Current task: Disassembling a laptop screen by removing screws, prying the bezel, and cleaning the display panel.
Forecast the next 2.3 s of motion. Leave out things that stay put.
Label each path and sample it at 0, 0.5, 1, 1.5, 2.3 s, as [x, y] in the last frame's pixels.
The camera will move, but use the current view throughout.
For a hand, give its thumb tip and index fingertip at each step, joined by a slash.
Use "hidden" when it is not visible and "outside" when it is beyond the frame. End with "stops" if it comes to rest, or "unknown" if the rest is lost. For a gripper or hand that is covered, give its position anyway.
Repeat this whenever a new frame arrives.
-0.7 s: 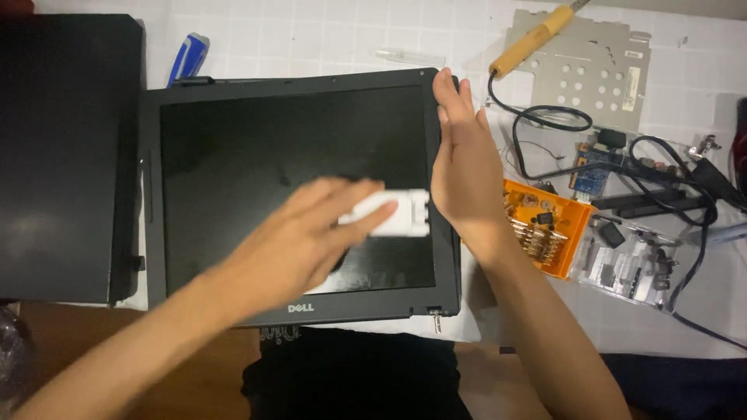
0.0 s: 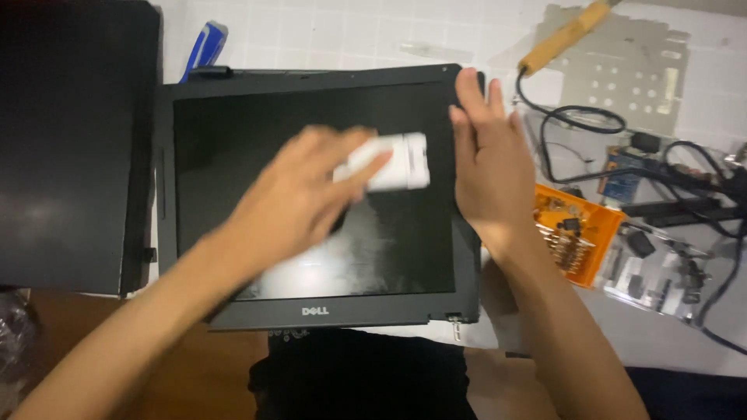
white screen cleaning tool: [382, 162] [347, 119] [321, 265] [274, 301] [228, 291]
black Dell laptop screen: [317, 195] [313, 195] [320, 202] [331, 207] [334, 194]
left hand: [350, 191]/[387, 158] [321, 153]/[343, 116] [289, 279]/[320, 253] [238, 312]/[273, 289] [213, 320]/[230, 292]
right hand: [459, 112]/[461, 72] [451, 118]/[450, 77] [430, 120]/[452, 80] stops

